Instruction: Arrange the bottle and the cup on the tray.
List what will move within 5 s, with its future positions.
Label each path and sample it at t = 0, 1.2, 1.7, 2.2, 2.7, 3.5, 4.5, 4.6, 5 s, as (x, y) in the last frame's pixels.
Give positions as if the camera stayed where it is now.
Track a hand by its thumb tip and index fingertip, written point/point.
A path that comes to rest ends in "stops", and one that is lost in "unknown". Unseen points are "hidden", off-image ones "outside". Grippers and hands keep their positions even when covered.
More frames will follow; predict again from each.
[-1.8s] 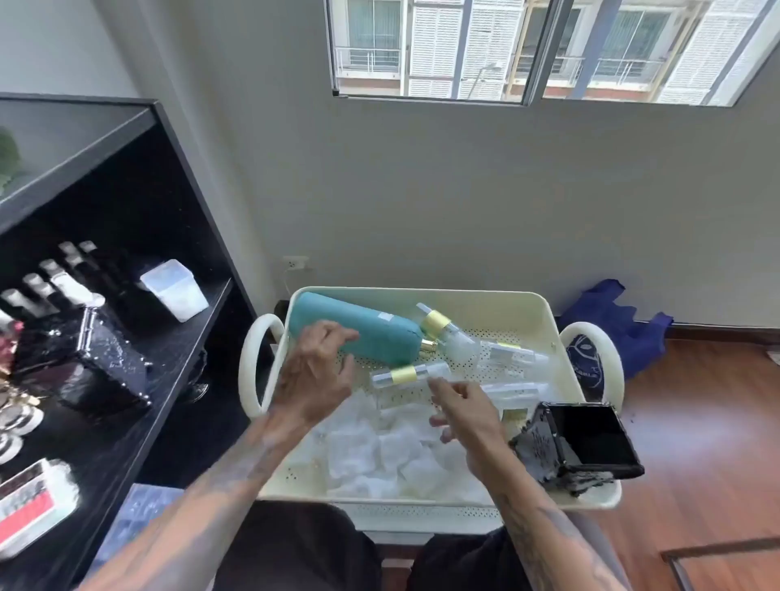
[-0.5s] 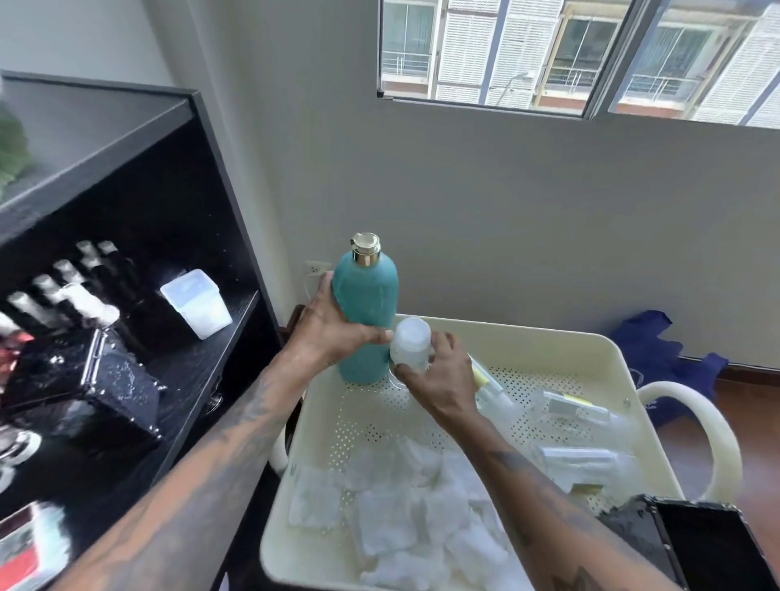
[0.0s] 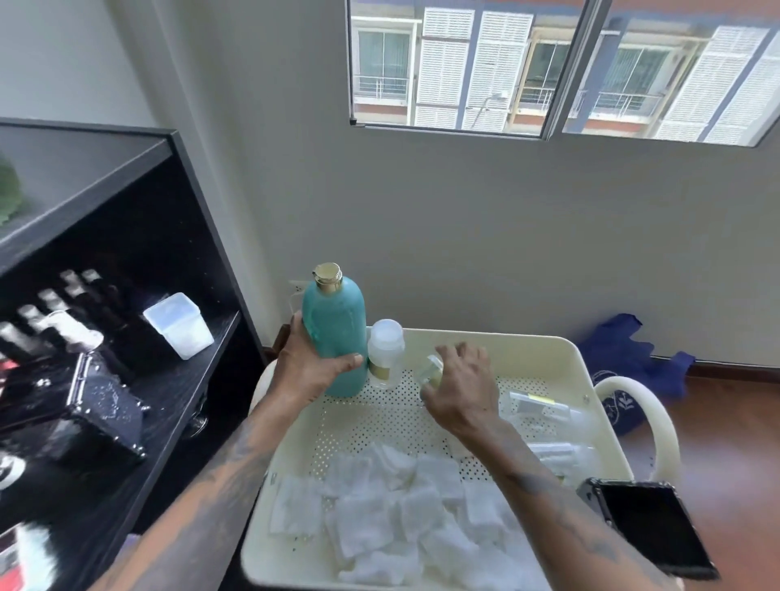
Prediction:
small greenish bottle with yellow label: (431, 372) (425, 355) stops
small clear bottle with yellow label: (545, 408) (545, 408) (514, 390) (455, 356) (463, 354) stops
small clear bottle with yellow label: (561, 459) (561, 459) (561, 459) (561, 459) (561, 459) (531, 404) (502, 351) (500, 359) (500, 359)
left hand: (365, 359)/(324, 315) (360, 342)/(318, 286) (361, 343)/(318, 287) (361, 342)/(318, 285) (364, 343)/(320, 285) (426, 347)/(433, 329) (407, 399)/(416, 377) (401, 448)/(405, 428) (384, 470)/(386, 449)
right hand: (424, 378)/(439, 343) (519, 378)/(512, 355) (516, 421)/(517, 375) (462, 380)/(452, 325) (559, 423)/(536, 382) (538, 408)/(535, 369) (487, 398)/(480, 382) (479, 421)/(474, 409) (467, 430)/(471, 422)

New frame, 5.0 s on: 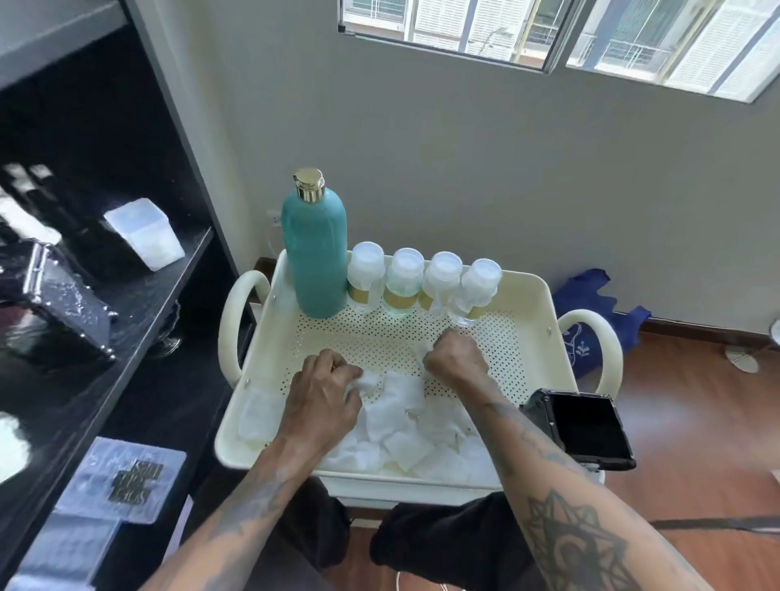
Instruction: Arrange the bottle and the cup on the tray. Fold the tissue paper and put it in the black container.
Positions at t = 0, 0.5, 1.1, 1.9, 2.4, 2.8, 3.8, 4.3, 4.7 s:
black square container: (579, 431) (579, 431) (579, 431) (579, 431) (567, 445) (564, 429) (571, 440) (556, 435) (538, 425)
white tissue square: (422, 351) (417, 348) (631, 394) hidden hidden hidden hidden hidden hidden
white tissue square: hidden hidden hidden hidden (343, 406) (352, 386) (601, 420) (581, 426) (566, 431)
left hand: (355, 383)/(358, 366) (356, 390)/(359, 365) (356, 407)/(354, 390) (359, 407)/(355, 389) (352, 402)/(357, 398) (352, 395)/(349, 387) (585, 413)/(589, 412) (540, 418)/(524, 444) (535, 388)/(566, 388)
right hand: (436, 353)/(441, 347) (423, 356)/(432, 347) (641, 392)/(655, 401) (563, 428)/(563, 444) (622, 422)/(577, 403) (584, 429)/(559, 419) (602, 450)/(613, 379) (583, 447)/(612, 379) (579, 448)/(597, 375)

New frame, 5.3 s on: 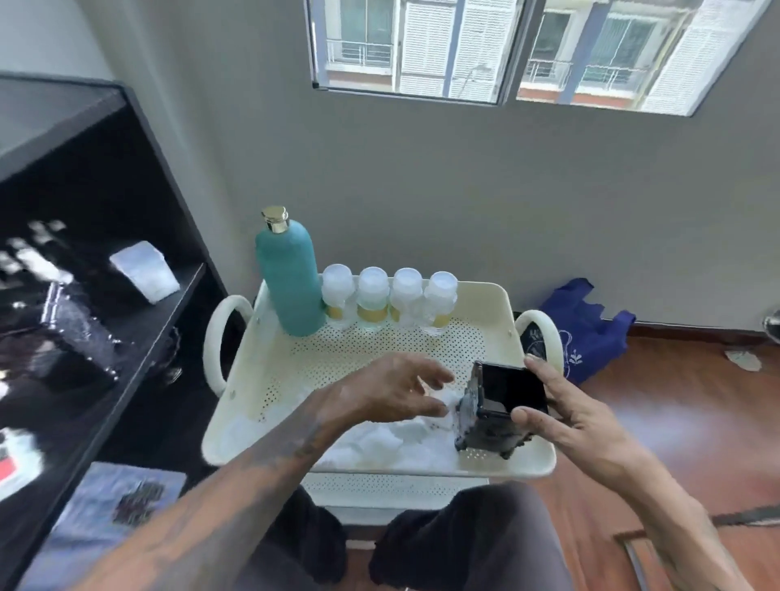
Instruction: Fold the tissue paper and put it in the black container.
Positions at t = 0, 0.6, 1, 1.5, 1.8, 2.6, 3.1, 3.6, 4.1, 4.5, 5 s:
black square container: (500, 408) (483, 409) stops
white tissue square: hidden (371, 445) (371, 445) (371, 445) (378, 434) (390, 419) (399, 429) (395, 421) (393, 422) (390, 422) (386, 424)
left hand: (444, 408)/(451, 373) (344, 429)/(347, 402) stops
right hand: (515, 416)/(521, 355) (372, 425)/(385, 403) (401, 421)/(399, 425) (375, 422)/(381, 420) (398, 414)/(400, 407) (410, 436)/(401, 407) (383, 443)/(390, 418) (384, 454)/(409, 435) (403, 432)/(401, 442) (398, 440)/(401, 442) (398, 429)/(402, 437)

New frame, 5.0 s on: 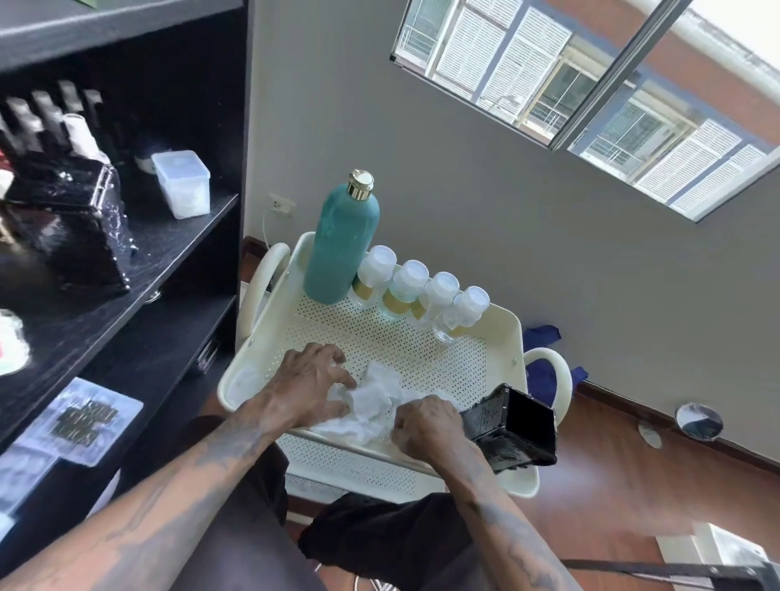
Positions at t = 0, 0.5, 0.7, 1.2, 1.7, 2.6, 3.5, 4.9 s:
black square container: (511, 429) (511, 429) (511, 429) (511, 429) (511, 429) (518, 435) (517, 434) (524, 438)
white tissue square: (396, 414) (399, 416) (408, 400) (536, 405) hidden hidden hidden hidden
white tissue square: hidden hidden hidden (341, 393) (341, 393) (529, 381) (515, 429) hidden
left hand: (352, 405)/(357, 381) (353, 405)/(358, 382) (354, 403)/(358, 382) (354, 405)/(360, 383) (358, 403)/(364, 377) (501, 381)/(515, 373) (517, 383)/(541, 405) (350, 433)/(338, 416)
right hand: (404, 421)/(403, 430) (419, 413)/(422, 417) (415, 414)/(420, 397) (541, 415)/(549, 421) (538, 432)/(515, 441) (512, 446)/(530, 384) (514, 440)/(533, 383) (419, 393)/(412, 405)

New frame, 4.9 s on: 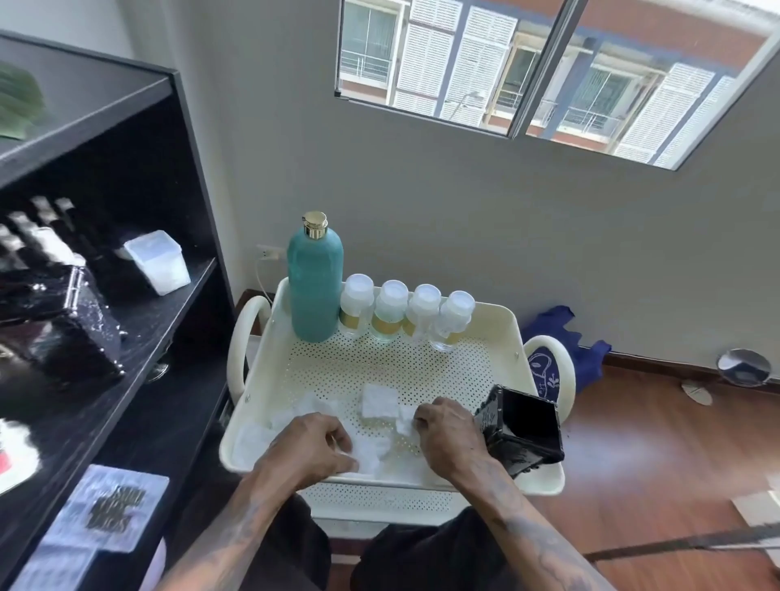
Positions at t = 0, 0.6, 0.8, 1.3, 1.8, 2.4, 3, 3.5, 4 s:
right hand: (423, 410)/(420, 424) (429, 414)/(405, 404) (434, 412)/(409, 409) (406, 428)/(410, 420) (403, 431)/(409, 423) (436, 420)/(433, 424) (424, 427)/(394, 415) (426, 420)/(422, 402) (371, 410)/(376, 399)

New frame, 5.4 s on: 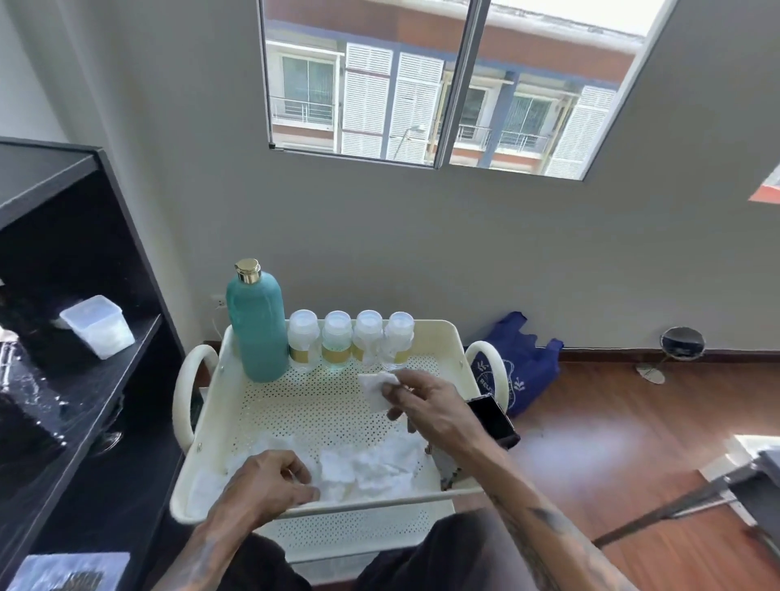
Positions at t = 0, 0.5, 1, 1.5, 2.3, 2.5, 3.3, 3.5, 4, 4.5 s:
white tissue square: (377, 389) (472, 418) hidden hidden hidden hidden hidden hidden hidden hidden
white tissue square: (338, 464) (338, 464) (338, 464) (338, 464) (336, 442) (391, 412) hidden hidden hidden hidden
white tissue square: (401, 450) (401, 450) (401, 450) (401, 450) (401, 450) (401, 450) (401, 450) (401, 450) (392, 451) (373, 425)
right hand: (386, 382)/(376, 383) (480, 411)/(484, 420) (480, 437)/(487, 444) (437, 391)/(430, 401) (345, 424)/(349, 433) (404, 396)/(412, 409) (471, 429)/(467, 438) (444, 384)/(432, 391) (402, 454)/(397, 443) (378, 424)/(387, 436)

